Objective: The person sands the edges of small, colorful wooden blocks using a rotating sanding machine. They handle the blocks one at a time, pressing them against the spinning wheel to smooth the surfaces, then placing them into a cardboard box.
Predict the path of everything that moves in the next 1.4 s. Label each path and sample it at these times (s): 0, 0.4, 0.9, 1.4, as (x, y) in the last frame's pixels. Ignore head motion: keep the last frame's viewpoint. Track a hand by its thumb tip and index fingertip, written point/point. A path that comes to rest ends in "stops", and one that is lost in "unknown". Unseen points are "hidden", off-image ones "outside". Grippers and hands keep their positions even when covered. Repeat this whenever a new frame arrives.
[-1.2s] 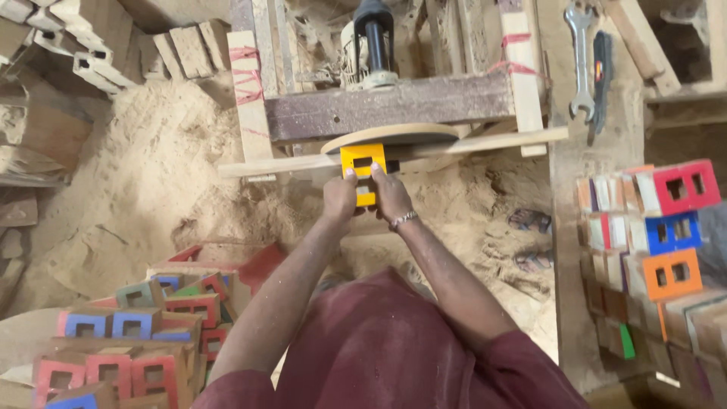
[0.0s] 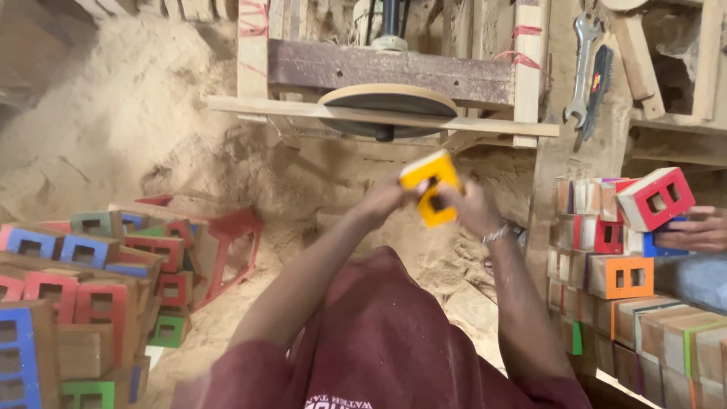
yellow wooden block with two cutouts: (433, 187) (388, 144) (358, 123) (410, 145)
left hand: (426, 183)/(425, 178) (378, 153)/(381, 151) (355, 131)/(359, 131) (406, 150)/(411, 158)
right hand: (444, 180)/(445, 184) (410, 147)/(392, 162) (386, 117)/(372, 138) (440, 140)/(421, 161)

